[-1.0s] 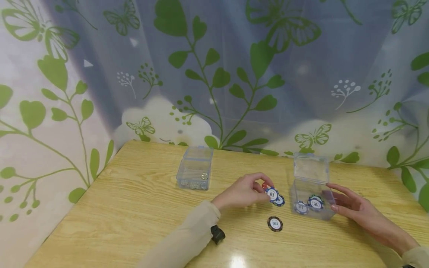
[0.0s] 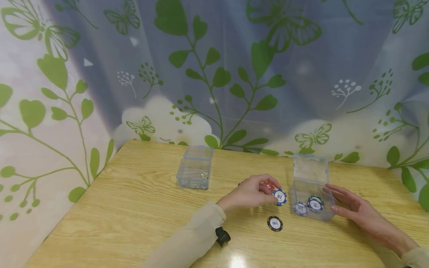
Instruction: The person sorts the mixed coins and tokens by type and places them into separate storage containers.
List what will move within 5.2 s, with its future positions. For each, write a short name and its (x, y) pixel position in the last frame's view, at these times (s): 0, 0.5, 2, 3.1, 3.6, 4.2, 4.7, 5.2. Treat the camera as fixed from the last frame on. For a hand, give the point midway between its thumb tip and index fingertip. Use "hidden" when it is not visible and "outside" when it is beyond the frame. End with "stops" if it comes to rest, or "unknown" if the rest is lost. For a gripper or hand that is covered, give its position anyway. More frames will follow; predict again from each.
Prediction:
blue and white 10 poker chip: (280, 197) (284, 192) (304, 189) (315, 204) stops
left hand: (276, 192) (280, 188) (300, 185) (296, 184) (277, 184) (274, 195) (276, 197) (274, 199)

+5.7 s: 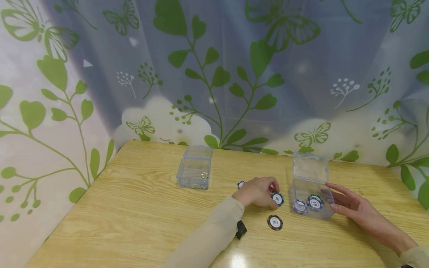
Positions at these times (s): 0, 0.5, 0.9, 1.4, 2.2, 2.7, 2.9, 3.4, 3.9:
dark blue 50 poker chip: (277, 199) (277, 198) (276, 195) (278, 190) (284, 183) (290, 183) (293, 183) (301, 186) (308, 188)
left hand: (274, 198) (275, 195) (274, 192) (276, 187) (281, 180) (287, 180) (290, 180) (297, 182) (304, 184)

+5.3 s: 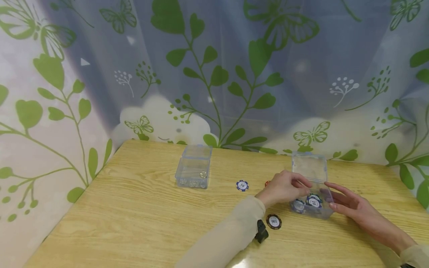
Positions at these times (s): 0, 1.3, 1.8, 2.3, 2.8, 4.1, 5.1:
black 100 poker chip: (273, 222) (273, 222) (274, 221) (274, 221) (274, 220) (274, 211) (279, 196)
left hand: (305, 187) (273, 205) (273, 216) (272, 218) (271, 218) (272, 207) (276, 191)

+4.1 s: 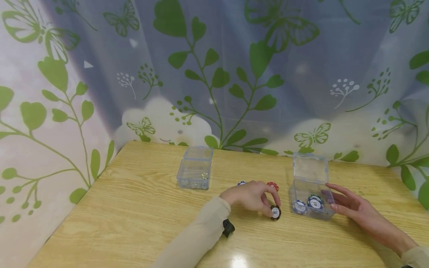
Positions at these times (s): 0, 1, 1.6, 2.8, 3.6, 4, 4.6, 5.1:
black 100 poker chip: (275, 212) (280, 197) (288, 192) (314, 199) (311, 204) (304, 207) stops
left hand: (273, 208) (277, 192) (285, 188) (308, 193) (306, 198) (305, 193) (285, 182) (263, 177)

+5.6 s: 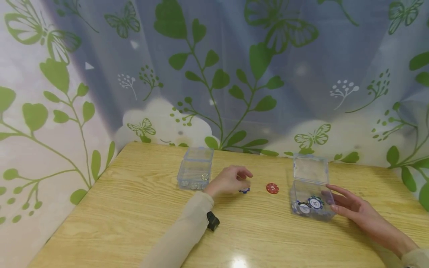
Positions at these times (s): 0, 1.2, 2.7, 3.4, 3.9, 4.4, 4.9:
blue and white 10 poker chip: (245, 189) (243, 187) (248, 179) (254, 177) (255, 177) (255, 177) (258, 177)
left hand: (249, 178) (243, 187) (248, 176) (252, 173) (253, 173) (253, 174) (256, 174)

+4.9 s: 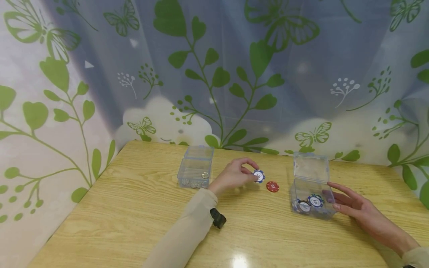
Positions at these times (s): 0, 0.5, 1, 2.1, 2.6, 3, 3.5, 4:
blue and white 10 poker chip: (258, 176) (265, 175) (272, 178) (292, 183) (303, 188) (310, 190) (313, 192) (312, 193)
left hand: (257, 173) (263, 172) (270, 174) (287, 177) (297, 181) (304, 181) (307, 183) (306, 186)

